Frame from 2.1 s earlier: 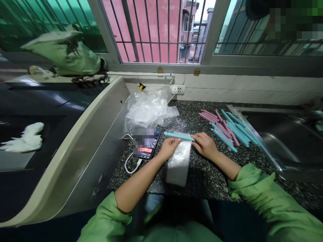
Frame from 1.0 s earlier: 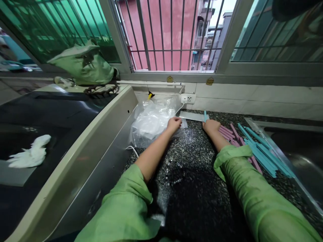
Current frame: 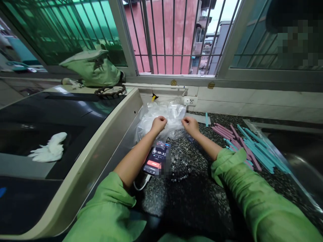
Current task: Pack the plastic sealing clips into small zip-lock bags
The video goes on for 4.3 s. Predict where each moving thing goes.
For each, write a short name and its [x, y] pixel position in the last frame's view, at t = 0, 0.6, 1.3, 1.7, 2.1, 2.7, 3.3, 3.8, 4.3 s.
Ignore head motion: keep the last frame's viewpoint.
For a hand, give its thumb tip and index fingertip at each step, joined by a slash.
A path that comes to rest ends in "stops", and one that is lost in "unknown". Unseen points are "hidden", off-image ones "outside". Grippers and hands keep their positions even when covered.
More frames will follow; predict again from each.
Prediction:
small clear zip-lock bag: [174, 126] [208, 154] [211, 176] [211, 184] [204, 179] [201, 175] [201, 173] [204, 181] [192, 170]
left hand: [166, 121]/[166, 122] [195, 155]/[195, 155] [197, 167]/[196, 167] [198, 164]/[199, 165] [206, 166]/[199, 168] [198, 160]/[196, 159] [197, 159]/[193, 156] [202, 164]/[199, 158] [189, 153]/[185, 149]
right hand: [182, 120]/[182, 122] [222, 158]/[221, 160] [224, 164]/[215, 158] [219, 169]/[216, 166] [212, 169]/[205, 164] [215, 162]/[214, 157] [213, 166]/[210, 162] [205, 170]/[202, 168] [203, 171]/[203, 176]

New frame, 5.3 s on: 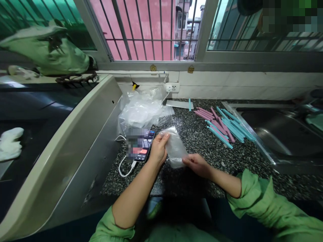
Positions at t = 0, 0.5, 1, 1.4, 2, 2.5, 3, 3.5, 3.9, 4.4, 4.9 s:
small clear zip-lock bag: [175, 148] [174, 147] [180, 156] [179, 156] [176, 156] [176, 158] [180, 158] [176, 158] stops
pink sealing clip: hidden hidden [220, 128] [219, 128] [198, 128] [181, 139] stops
left hand: [171, 134]/[169, 133] [168, 133]/[165, 132] [181, 142]/[179, 140] [181, 143]/[180, 141] [181, 140]/[179, 141] [181, 141]/[179, 141] [182, 148]/[183, 146] [179, 144]/[178, 145] [171, 132]/[176, 141] [173, 133]/[175, 145] [172, 134]/[174, 147]
right hand: [182, 159]/[185, 168] [189, 158]/[189, 162] [219, 129]/[224, 131] [220, 131]/[224, 132] [203, 133]/[205, 134] [188, 143]/[190, 143] [189, 144]/[189, 144] stops

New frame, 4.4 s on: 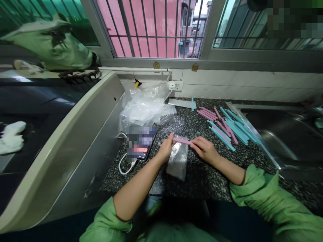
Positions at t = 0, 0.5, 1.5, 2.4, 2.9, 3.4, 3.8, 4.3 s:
right hand: [192, 145]/[189, 143] [192, 145]/[189, 142] [192, 145]/[189, 142] [191, 143]/[188, 140] [191, 142]/[187, 140] [193, 141]/[190, 139] [196, 140]/[192, 138] [198, 138]/[196, 137]

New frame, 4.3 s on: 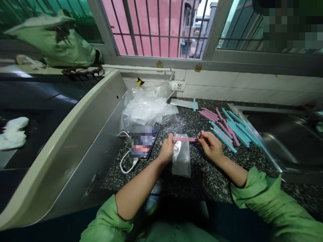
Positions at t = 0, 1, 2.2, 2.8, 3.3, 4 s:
pink sealing clip: [187, 139] [196, 137] [198, 135] [198, 139] stops
left hand: [173, 132]/[176, 143] [170, 132]/[175, 139] [167, 131]/[174, 137] [169, 130]/[174, 137] [178, 134]/[180, 136] [188, 145]/[187, 142]

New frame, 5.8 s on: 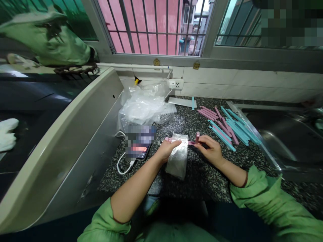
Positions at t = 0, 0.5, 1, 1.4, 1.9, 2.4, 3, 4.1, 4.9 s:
small clear zip-lock bag: [178, 157] [178, 158] [178, 159] [178, 158] [179, 158] [180, 156] [181, 155] [184, 150] [183, 148]
pink sealing clip: [189, 143] [186, 140] [183, 140] [182, 140] [182, 140] [183, 139] [184, 139] [184, 136] [186, 133]
left hand: [184, 141]/[182, 142] [185, 142]/[184, 141] [185, 142]/[185, 142] [186, 143]/[185, 143] [185, 143]/[184, 142] [179, 135]/[174, 143] [180, 136]/[178, 142] [181, 137]/[180, 138] [186, 134]/[184, 132]
right hand: [195, 144]/[195, 143] [194, 145]/[191, 142] [193, 145]/[189, 143] [192, 145]/[188, 142] [193, 144]/[189, 141] [193, 144]/[190, 141] [194, 142]/[191, 140] [190, 145]/[190, 141] [197, 136]/[195, 134]

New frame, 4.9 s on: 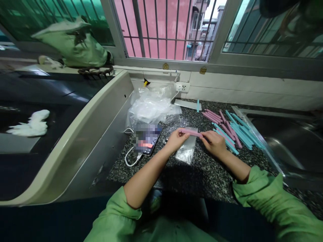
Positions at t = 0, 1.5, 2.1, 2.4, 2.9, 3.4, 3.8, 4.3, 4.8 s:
small clear zip-lock bag: [187, 147] [186, 104] stops
pink sealing clip: [191, 132] [197, 105] stops
larger crinkled clear plastic bag: hidden hidden hidden [171, 116] [180, 119] [194, 142] [194, 144] [196, 144] [198, 154]
left hand: [190, 134]/[188, 132] [190, 109]/[182, 104] [187, 112]/[184, 109] [168, 116]/[168, 114] [174, 128]/[174, 119] [185, 149]/[186, 149] [188, 156]/[187, 156] [180, 152]/[179, 153] [176, 158]/[182, 155]
right hand: [201, 137]/[199, 135] [197, 111]/[200, 113] [192, 112]/[192, 112] [174, 122]/[173, 117] [189, 122]/[187, 122] [213, 146]/[209, 145] [198, 133]/[197, 132] [219, 136]/[220, 138] [220, 141]/[221, 144]

